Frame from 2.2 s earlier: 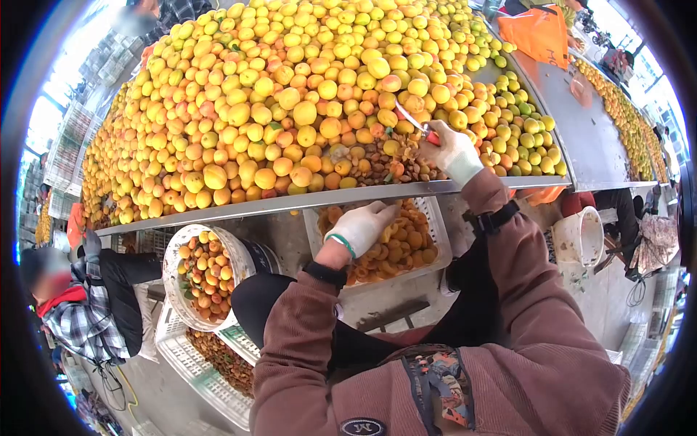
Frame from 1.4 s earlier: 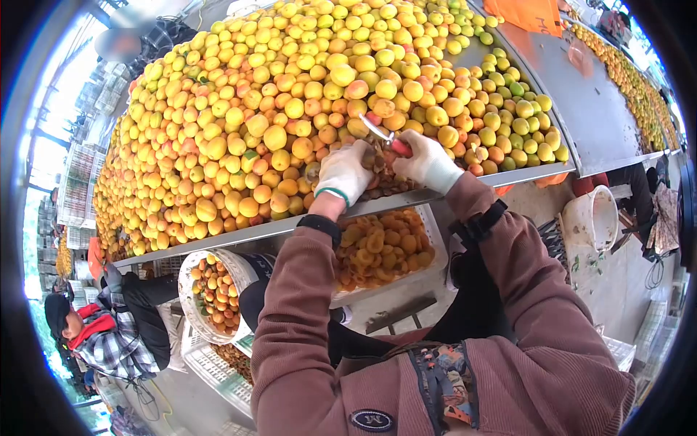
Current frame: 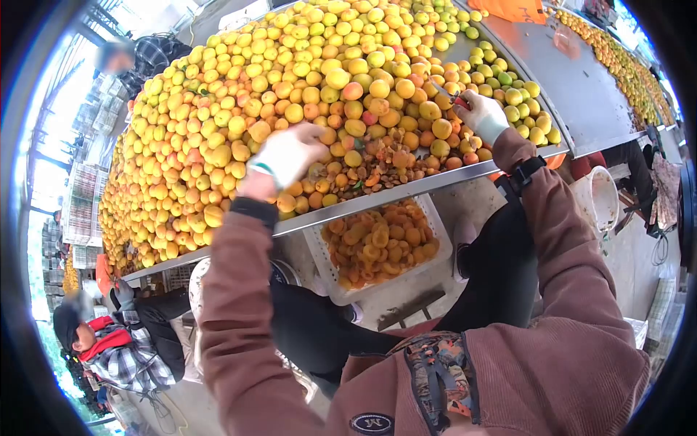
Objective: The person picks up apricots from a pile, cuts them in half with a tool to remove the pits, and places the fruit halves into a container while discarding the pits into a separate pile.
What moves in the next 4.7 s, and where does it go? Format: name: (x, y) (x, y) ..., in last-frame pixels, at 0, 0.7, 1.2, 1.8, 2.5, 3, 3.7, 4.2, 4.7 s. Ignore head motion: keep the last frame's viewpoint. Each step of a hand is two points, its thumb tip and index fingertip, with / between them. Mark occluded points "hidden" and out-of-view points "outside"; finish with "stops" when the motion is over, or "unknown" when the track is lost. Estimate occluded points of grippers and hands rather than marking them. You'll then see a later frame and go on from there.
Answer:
red-handled curved knife: (453, 98) (468, 122) stops
handful of brown apricot pits: (384, 166) (391, 163) (397, 158) (389, 162) (387, 158) (385, 160) (397, 137) (200, 363) hidden
left hand: (313, 149)/(319, 134) (360, 161)/(359, 146) (386, 157)/(374, 149) (363, 147)/(349, 138) (383, 167)/(370, 153) (378, 158)/(366, 154) (385, 126)/(390, 129) (192, 358)/(184, 352) (231, 433)/(235, 421)
right hand: (457, 108)/(463, 102) (416, 156)/(417, 142) (410, 164)/(415, 150) (403, 128)/(408, 126) (392, 166)/(403, 156) (390, 166)/(402, 159) (401, 119)/(401, 116) (196, 359)/(189, 351) (217, 373)/(220, 371)

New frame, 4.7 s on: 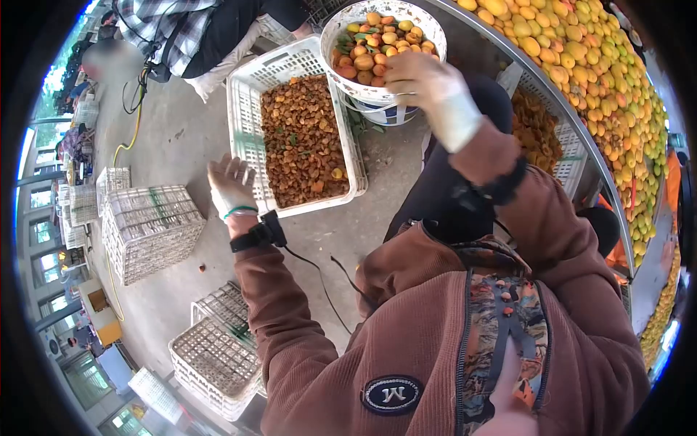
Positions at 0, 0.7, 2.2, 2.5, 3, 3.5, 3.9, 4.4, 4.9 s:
handful of brown apricot pits: hidden (608, 148) (608, 148) (616, 145) (649, 158) (649, 158) (649, 158) (639, 155) (641, 159)
left hand: (209, 163)/(228, 154) (583, 47)/(583, 45) (595, 122)/(596, 114) (598, 131)/(597, 120) (608, 134)/(604, 120) (594, 125)/(595, 119) (596, 111)/(597, 104) (593, 127)/(592, 124) (596, 136)/(596, 126)
right hand: (411, 58)/(391, 65) (629, 184)/(626, 179) (613, 151)/(616, 138) (607, 146)/(607, 131) (625, 145)/(626, 138) (613, 160)/(614, 145) (612, 164)/(610, 145) (612, 164)/(611, 142) (613, 157)/(612, 138)

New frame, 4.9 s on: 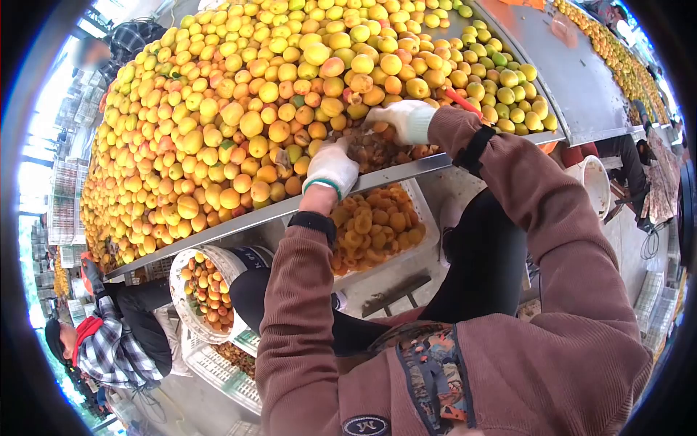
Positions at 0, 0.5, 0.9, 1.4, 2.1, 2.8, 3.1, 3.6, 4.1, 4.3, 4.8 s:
handful of brown apricot pits: (372, 150) (377, 152) (363, 157) (360, 149) (344, 137) (197, 407) hidden hidden hidden hidden hidden
left hand: (347, 162)/(343, 143) (359, 149)/(346, 135) (353, 155)/(343, 141) (365, 156)/(347, 136) (339, 116)/(341, 122) (183, 398)/(190, 388) (201, 433)/(197, 424) unknown
right hand: (388, 137)/(366, 122) (418, 146)/(412, 131) (403, 131)/(412, 129) (389, 131)/(390, 118) (351, 114)/(348, 124) (187, 395)/(192, 389) (211, 374)/(216, 370) (388, 268)/(386, 267) (382, 148)/(375, 131) (371, 126)/(378, 119) (371, 127)/(375, 117)

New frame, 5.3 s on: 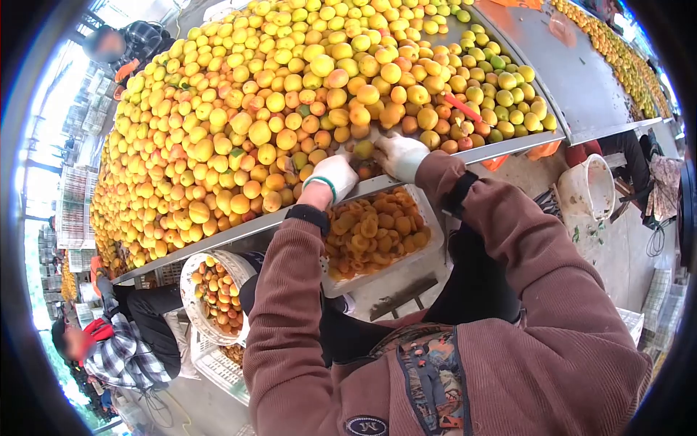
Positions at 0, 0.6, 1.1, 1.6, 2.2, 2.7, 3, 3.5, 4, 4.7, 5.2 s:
red-handled curved knife: (460, 106) (460, 106) (460, 106) (460, 106) (460, 106) (460, 106) (460, 106) (448, 86) (375, 155) (356, 135) (353, 133)
handful of pits and scraps: (366, 169) (366, 158) (353, 156) (353, 222) (213, 354) hidden hidden hidden hidden hidden hidden
orange apricot: hidden hidden hidden (350, 175) (350, 175) (350, 175) (350, 175) (375, 149) (347, 149) (349, 159) (343, 159)
left hand: (352, 174)/(350, 164) (367, 155)/(358, 150) (325, 127)/(346, 125) (309, 212)/(343, 199) (200, 353)/(212, 342) (179, 385)/(179, 369) (229, 254)/(229, 236) (382, 157)/(374, 138) (351, 165)/(348, 133) (345, 160)/(345, 140) (338, 156)/(345, 141)
right hand: (376, 153)/(378, 147) (371, 132)/(371, 139) (361, 126)/(361, 134) (364, 196)/(362, 204) (206, 340)/(205, 334) (266, 333)/(267, 324) (415, 139)/(420, 132) (454, 103)/(458, 93) (377, 173)/(379, 170) (359, 149)/(358, 161) (354, 143)/(353, 158)

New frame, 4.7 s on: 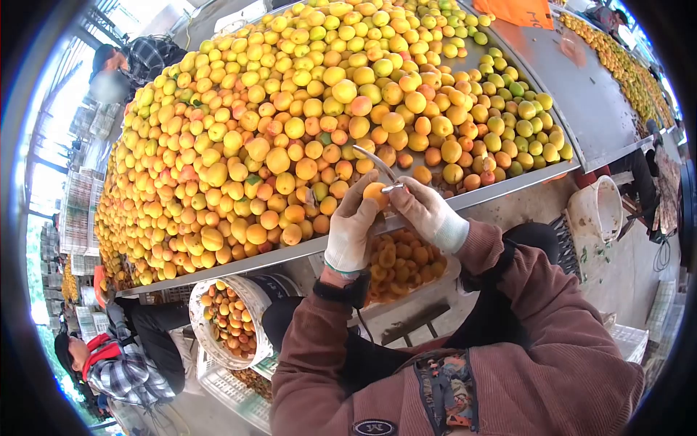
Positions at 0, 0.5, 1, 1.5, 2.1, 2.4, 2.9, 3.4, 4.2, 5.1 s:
red-handled curved knife: (387, 174) (384, 172) (376, 172) (372, 185) (369, 189) (367, 192) (361, 198) (362, 190) (357, 198) (364, 190)
orange apricot: (376, 196) (370, 197) (364, 197) (361, 199) (348, 186) (351, 186) (346, 184) (350, 184) (344, 189) (369, 203)
left hand: (376, 202)/(373, 178) (370, 198)/(374, 179) (371, 196)/(369, 180) (375, 201)/(366, 185) (349, 187)/(348, 169) (352, 187)/(355, 171) (324, 181)/(367, 176) (336, 181)/(342, 172) (321, 182)/(353, 177) (361, 191)/(377, 191)
right hand: (393, 192)/(388, 201) (388, 186)/(383, 199) (380, 188)/(379, 201) (378, 202)/(389, 198) (372, 209)/(380, 207) (368, 213)/(371, 206) (366, 216)/(375, 200) (363, 213)/(371, 199) (363, 217)/(374, 201) (370, 206)/(384, 199)

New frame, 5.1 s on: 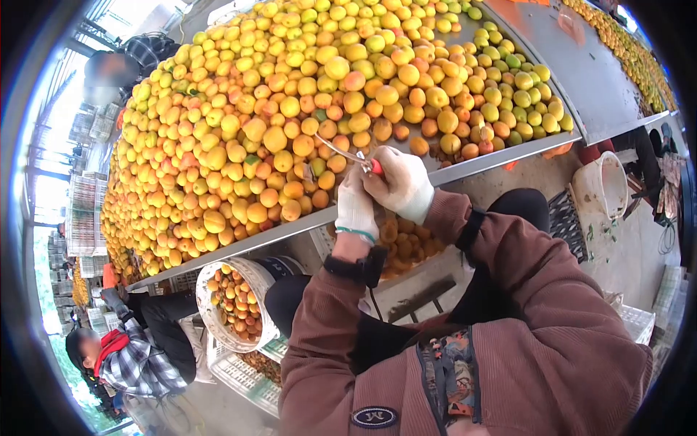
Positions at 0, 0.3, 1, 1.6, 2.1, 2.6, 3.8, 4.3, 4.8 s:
red-handled curved knife: (357, 159) (376, 142) (381, 130) (379, 126) (424, 86) (431, 82) (402, 124) (399, 123) (371, 149)
orange apricot: (366, 174) (368, 176) (374, 180) (377, 172) (390, 166) (378, 165) hidden hidden hidden
yellow-orange apricot: hidden hidden hidden hidden hidden hidden (373, 182) (367, 160) (338, 150)
left hand: (356, 162)/(372, 162) (358, 159)/(365, 161) (353, 159)/(377, 168) (362, 161)/(373, 164) (378, 157)/(387, 156) (374, 152)/(379, 149) (392, 192)/(377, 178) (361, 153)/(362, 151) (322, 147)/(353, 140)
right hand: (364, 174)/(379, 167) (366, 156)/(375, 160) (371, 150)/(374, 155) (374, 145)/(374, 147) (391, 96)/(393, 106) (404, 88)/(404, 107) (392, 137)/(400, 136) (399, 135)/(392, 151) (377, 166)/(376, 169)

